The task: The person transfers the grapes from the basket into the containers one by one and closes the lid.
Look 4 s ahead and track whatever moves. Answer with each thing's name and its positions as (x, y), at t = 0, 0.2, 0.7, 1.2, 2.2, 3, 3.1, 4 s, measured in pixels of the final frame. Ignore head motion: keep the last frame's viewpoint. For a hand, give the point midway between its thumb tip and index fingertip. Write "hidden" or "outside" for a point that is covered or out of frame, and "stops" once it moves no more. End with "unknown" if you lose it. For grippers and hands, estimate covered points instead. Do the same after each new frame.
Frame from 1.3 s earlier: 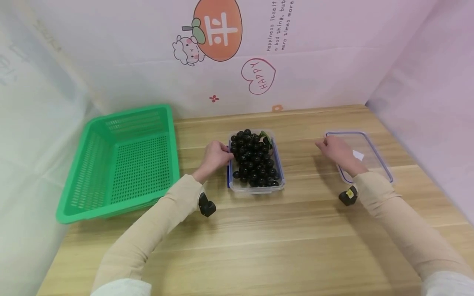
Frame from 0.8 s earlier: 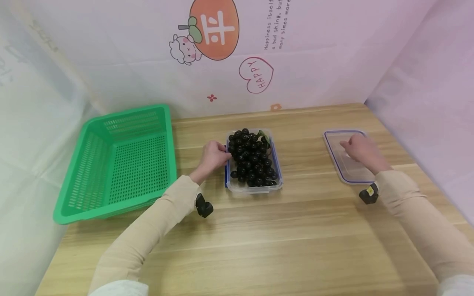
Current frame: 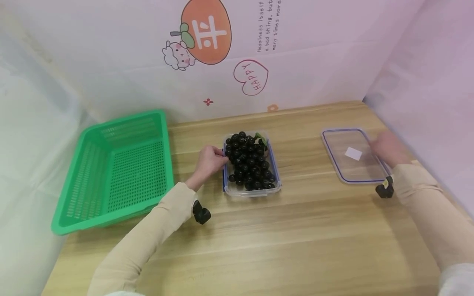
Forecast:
clear plastic lid with blue rim: (355, 155) (355, 155) (355, 155) (354, 155) (336, 152) (321, 150) (320, 150) (304, 149)
left hand: (231, 158) (230, 158) (230, 158) (229, 158) (234, 141) (285, 155) (288, 155) (277, 155)
right hand: (377, 148) (380, 149) (383, 150) (382, 152) (373, 148) (356, 144) (355, 144) (336, 138)

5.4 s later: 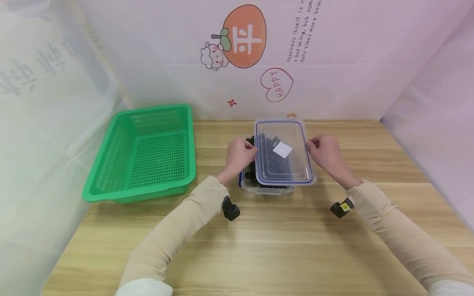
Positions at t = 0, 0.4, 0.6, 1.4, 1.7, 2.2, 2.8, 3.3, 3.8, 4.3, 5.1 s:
clear plastic lid with blue rim: (283, 150) (279, 146) (279, 144) (281, 139) (283, 131) (284, 121) (281, 122) (276, 134) (273, 147) (270, 154) (268, 155)
left hand: (261, 150) (255, 145) (254, 141) (254, 134) (255, 133) (255, 128) (255, 127) (254, 136) (253, 148) (252, 154) (251, 153)
right hand: (312, 143) (310, 137) (313, 136) (311, 136) (309, 137) (310, 133) (310, 135) (306, 139) (302, 150) (298, 157) (292, 156)

